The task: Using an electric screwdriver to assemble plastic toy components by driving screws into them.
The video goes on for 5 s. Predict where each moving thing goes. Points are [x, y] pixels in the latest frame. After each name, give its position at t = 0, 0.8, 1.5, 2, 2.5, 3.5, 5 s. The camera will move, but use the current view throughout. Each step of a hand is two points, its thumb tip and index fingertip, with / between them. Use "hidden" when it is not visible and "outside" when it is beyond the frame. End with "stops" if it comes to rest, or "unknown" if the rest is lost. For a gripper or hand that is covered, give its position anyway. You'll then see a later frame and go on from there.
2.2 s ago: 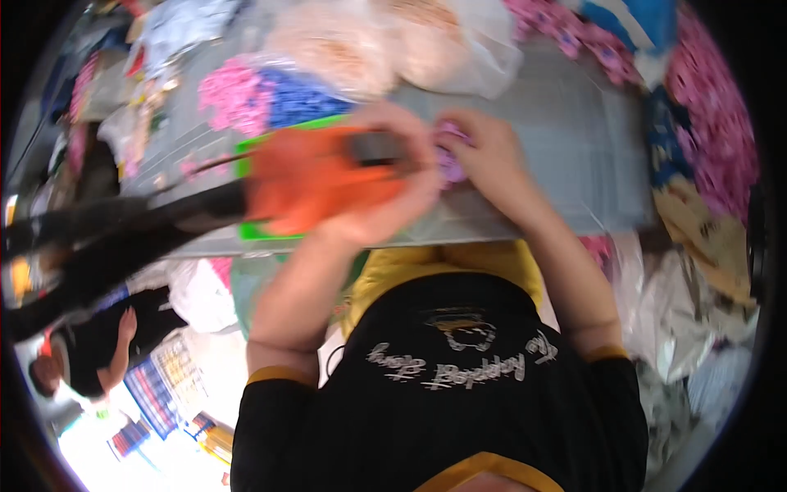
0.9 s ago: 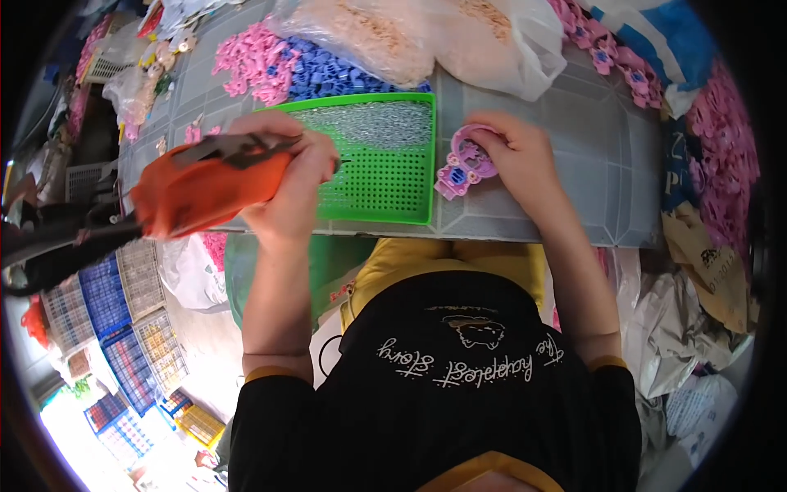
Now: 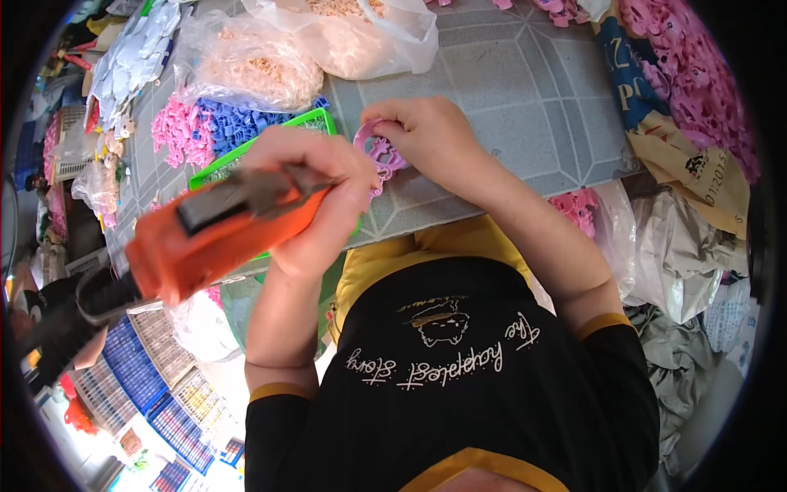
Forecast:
orange electric screwdriver: [221, 234] [155, 255] [151, 244] [172, 271] [172, 264] [149, 267] [150, 300]
pink plastic toy frame: [379, 155] [491, 226] hidden hidden hidden hidden hidden
pink plastic toy frame: hidden hidden hidden hidden hidden [451, 41] [385, 143]
left hand: [365, 182]/[325, 158] [245, 201]/[210, 168] [231, 196]/[201, 172] [255, 224]/[220, 200] [260, 217]/[223, 190] [230, 218]/[195, 192] [222, 229]/[183, 224]
right hand: [377, 125]/[372, 118] [485, 191]/[473, 178] [561, 220]/[561, 214] outside [543, 0]/outside [489, 7]/outside [386, 118]/[386, 106]

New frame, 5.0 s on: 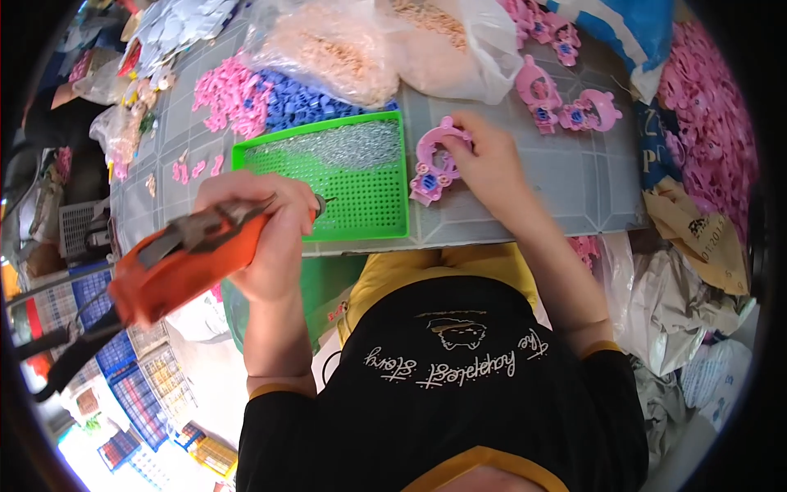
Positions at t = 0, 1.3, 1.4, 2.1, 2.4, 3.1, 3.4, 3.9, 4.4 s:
orange electric screwdriver: [191, 256] [266, 174] [191, 206] [207, 209] [192, 234] [332, 175] [367, 186] [215, 217] [235, 193]
pink plastic toy frame: [437, 160] [430, 161] [438, 163] [439, 162] [434, 163] [427, 159] [438, 133] [550, 284] hidden
left hand: [294, 200]/[256, 182] [394, 156]/[365, 117] [310, 159]/[274, 128] [290, 171]/[257, 155] [295, 176]/[261, 159] [458, 173]/[436, 144] [464, 182]/[458, 159] [308, 183]/[290, 135] [335, 166]/[311, 130]
right hand: [446, 137]/[447, 126] [444, 137]/[444, 122] [449, 138]/[448, 123] [445, 139]/[446, 124] [444, 137]/[445, 123] [441, 137]/[439, 127] [442, 137]/[439, 128] [544, 259]/[531, 245] [557, 262]/[566, 258]

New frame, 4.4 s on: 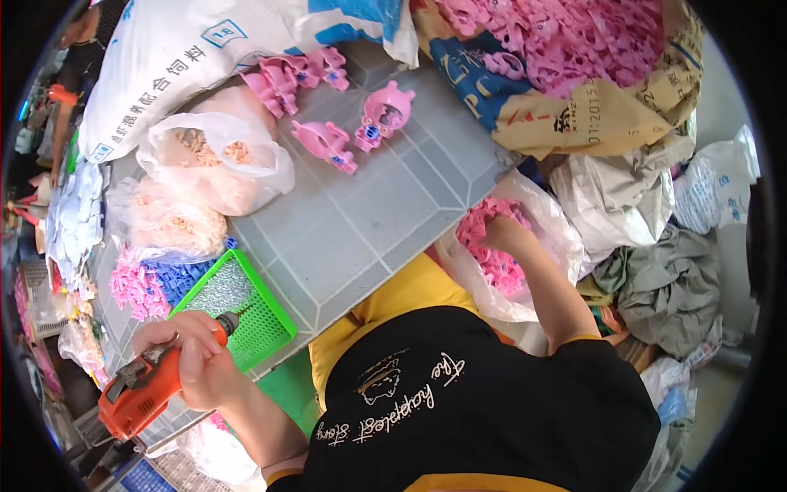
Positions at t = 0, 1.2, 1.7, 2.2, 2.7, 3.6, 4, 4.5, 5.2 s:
orange electric screwdriver: [148, 386] [156, 389] [152, 415] [167, 361] [171, 326] [153, 384] [157, 385] [158, 419] [201, 350]
pink plastic toy frame: [385, 114] [283, 258] [280, 257] [277, 257] [279, 261] [285, 261] [283, 263] [281, 265] [278, 249]
left hand: [185, 340]/[162, 326] [185, 342]/[161, 344] [184, 350]/[154, 357] [228, 295]/[191, 295] [232, 288]/[202, 281] [181, 338]/[157, 333] [184, 334]/[159, 331] [201, 360]/[170, 357] [275, 291]/[247, 290]
right hand: [479, 240]/[486, 229] [288, 231]/[282, 225] [281, 231]/[276, 220] [279, 233]/[275, 221] [279, 236]/[272, 222] [284, 237]/[279, 229] [280, 239]/[275, 226] stops

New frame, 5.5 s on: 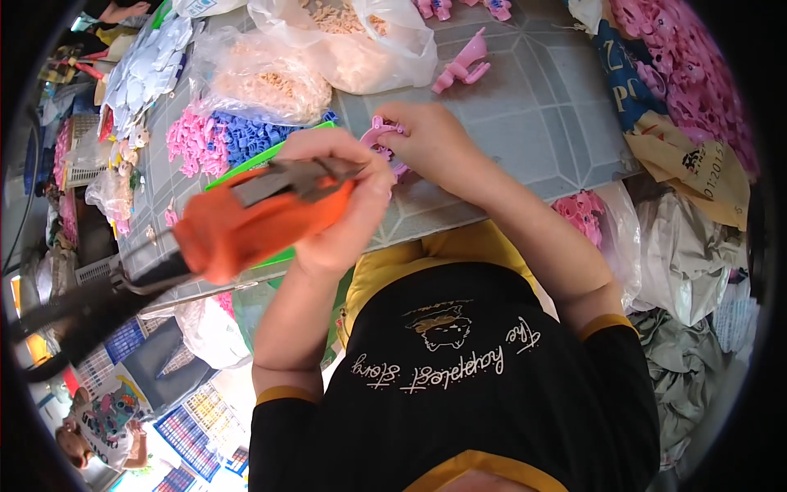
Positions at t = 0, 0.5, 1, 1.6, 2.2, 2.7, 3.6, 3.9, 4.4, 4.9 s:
orange electric screwdriver: [264, 215] [187, 262] [200, 248] [193, 239] [176, 255] [185, 259] [217, 249] [235, 231] [164, 270] [179, 256]
pink plastic toy frame: [385, 145] [576, 251] hidden hidden hidden hidden hidden hidden hidden hidden
pink plastic toy frame: [462, 64] [462, 64] [462, 64] [462, 64] [478, 72] [412, 153] [391, 161] [388, 160] [399, 159] [399, 159]
left hand: [377, 177]/[353, 149] [259, 214]/[235, 180] [261, 209]/[246, 181] [275, 205]/[251, 179] [233, 210]/[209, 194] [238, 215]/[213, 202] [326, 192]/[286, 172] [343, 185]/[308, 166] [248, 202]/[217, 178] [233, 211]/[208, 199]
right hand: [387, 135]/[389, 128] [570, 232]/[563, 219] [580, 235]/[580, 228] [585, 255]/[590, 254] [482, 50]/[486, 33] [409, 128]/[410, 114] [392, 133]/[394, 119] stops

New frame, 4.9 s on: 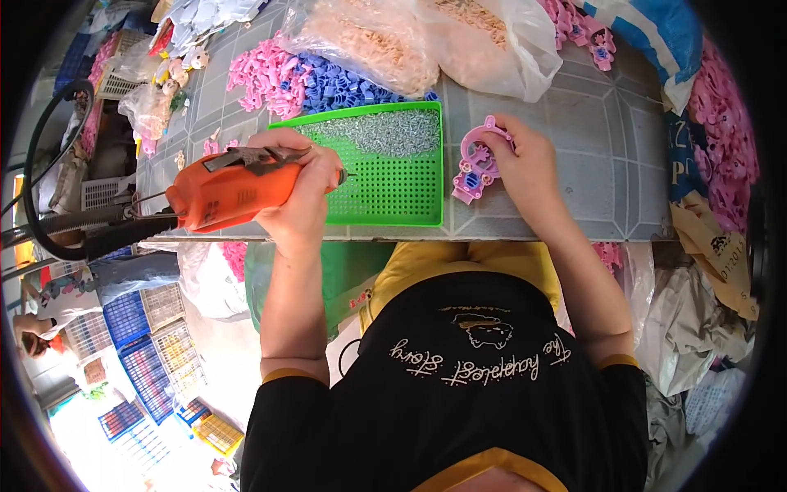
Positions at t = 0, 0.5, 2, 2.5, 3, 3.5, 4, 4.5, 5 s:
orange electric screwdriver: [236, 188] [224, 229] [317, 160] [310, 154] [314, 161] [277, 194] [283, 206] [270, 194] [279, 191]
pink plastic toy frame: [480, 160] [475, 160] [598, 271] hidden hidden hidden hidden hidden hidden
pink plastic toy frame: [600, 46] [600, 46] [600, 46] [600, 46] [600, 46] [600, 46] [606, 46] [558, 131] [543, 135]
bunch of pink toy frames: [566, 21] [566, 21] [566, 21] [566, 21] [566, 21] [566, 21] [566, 21] [566, 21] [550, 7]
left hand: [317, 156]/[295, 133] [351, 181]/[309, 151] [426, 151]/[397, 116] [403, 147]/[375, 115] [407, 156]/[382, 126] [400, 175]/[372, 146] [396, 189]/[362, 151] [383, 179]/[349, 140] [394, 174]/[364, 143]
right hand: [488, 134]/[487, 125] [486, 133]/[488, 123] [591, 260]/[587, 249] [578, 301]/[579, 300] [587, 306]/[597, 300] [601, 178]/[593, 168] [596, 45]/[616, 44] [551, 149]/[572, 125] [548, 27]/[577, 11]

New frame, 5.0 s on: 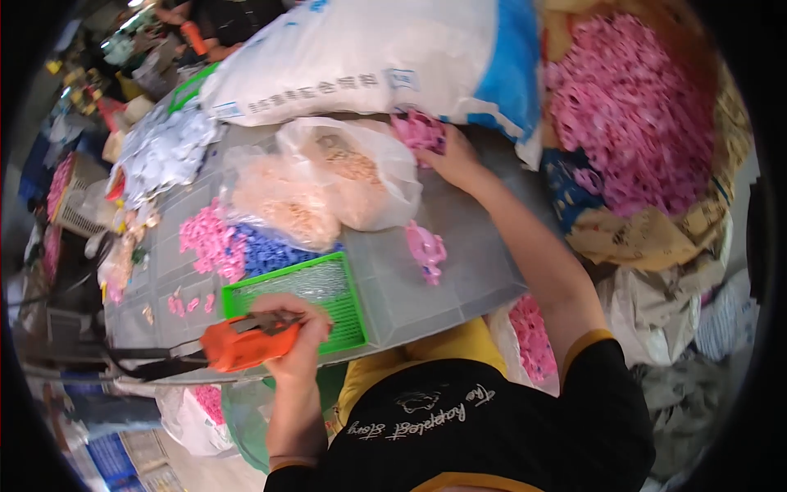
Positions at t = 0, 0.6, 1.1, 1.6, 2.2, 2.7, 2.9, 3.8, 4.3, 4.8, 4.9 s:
orange electric screwdriver: [250, 341] [272, 328] [271, 327] [259, 332] [222, 328] [215, 332] [218, 342] [276, 342] [279, 308] [275, 333] [255, 343]
pink plastic toy frame: [425, 250] [425, 250] [429, 257] [441, 303] [385, 287] [387, 283] [387, 286] [385, 288] [380, 274] [386, 290] [388, 287]
bunch of pink toy frames: [418, 132] [443, 176] stops
left hand: [319, 318]/[295, 303] [318, 316]/[296, 303] [313, 311]/[295, 301] [306, 315]/[286, 305] [280, 304]/[259, 294] [266, 309]/[245, 295] [267, 314]/[247, 301] [356, 314]/[328, 298] [346, 291]/[331, 284] [320, 303]/[304, 300] [303, 307]/[283, 303]
right hand: [420, 150]/[442, 122] [442, 193]/[465, 166] [433, 250]/[444, 224] [443, 281]/[451, 270] [394, 264]/[392, 255] [396, 261]/[394, 255] [395, 264]/[394, 256] [391, 266]/[393, 256] [383, 260]/[384, 251] [394, 270]/[396, 264] [397, 267]/[397, 261]

